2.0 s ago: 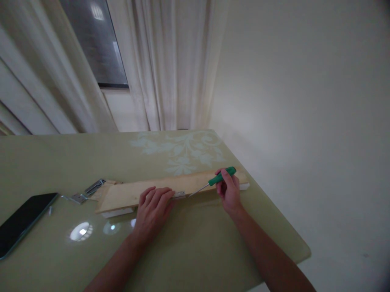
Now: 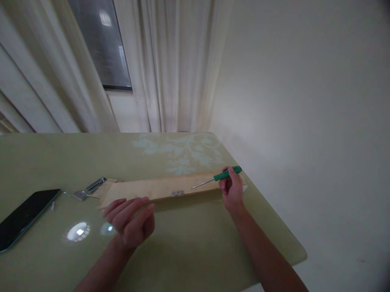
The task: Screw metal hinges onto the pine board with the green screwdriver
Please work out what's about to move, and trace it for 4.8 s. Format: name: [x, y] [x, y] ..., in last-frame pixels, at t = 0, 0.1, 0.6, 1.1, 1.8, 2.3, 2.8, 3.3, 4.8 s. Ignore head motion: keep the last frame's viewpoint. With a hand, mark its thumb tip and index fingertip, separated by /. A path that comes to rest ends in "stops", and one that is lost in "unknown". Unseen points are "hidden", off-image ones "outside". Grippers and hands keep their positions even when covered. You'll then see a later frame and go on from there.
green-handled screwdriver: [220, 176] [219, 176] [218, 176] [218, 177] [217, 177] [179, 166] [172, 168] [172, 169] [178, 172]
left hand: [157, 202]/[162, 200] [166, 197]/[167, 189] [169, 204]/[181, 199] [166, 201]/[175, 197] [179, 202]/[178, 194] [169, 198]/[172, 190] stops
right hand: [230, 166]/[223, 172] [229, 166]/[223, 172] [228, 166]/[222, 172] [228, 167]/[222, 172] [227, 168]/[221, 172] [172, 162]/[179, 161] [162, 166]/[167, 161] [162, 167]/[166, 161] [166, 162]/[176, 161]

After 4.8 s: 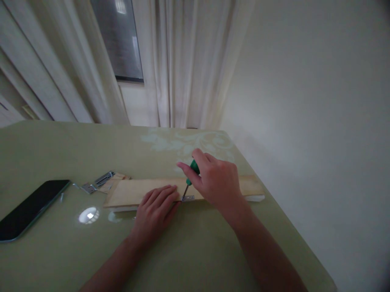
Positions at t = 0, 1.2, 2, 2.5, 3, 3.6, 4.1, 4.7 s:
right hand: [178, 166]/[188, 164] [181, 172]/[182, 162] [184, 171]/[188, 164] [185, 170]/[187, 161] [186, 171]/[185, 163] [184, 174]/[180, 158] [181, 171]/[185, 150] [185, 163]/[194, 155]

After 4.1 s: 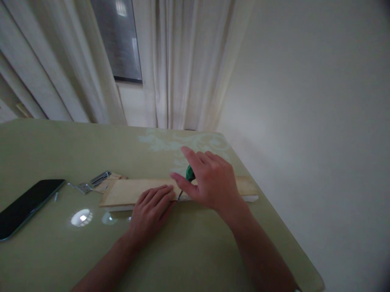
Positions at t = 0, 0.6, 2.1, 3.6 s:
right hand: [177, 171]/[182, 150] [181, 163]/[190, 156] [187, 170]/[185, 161] [185, 165]/[192, 166]

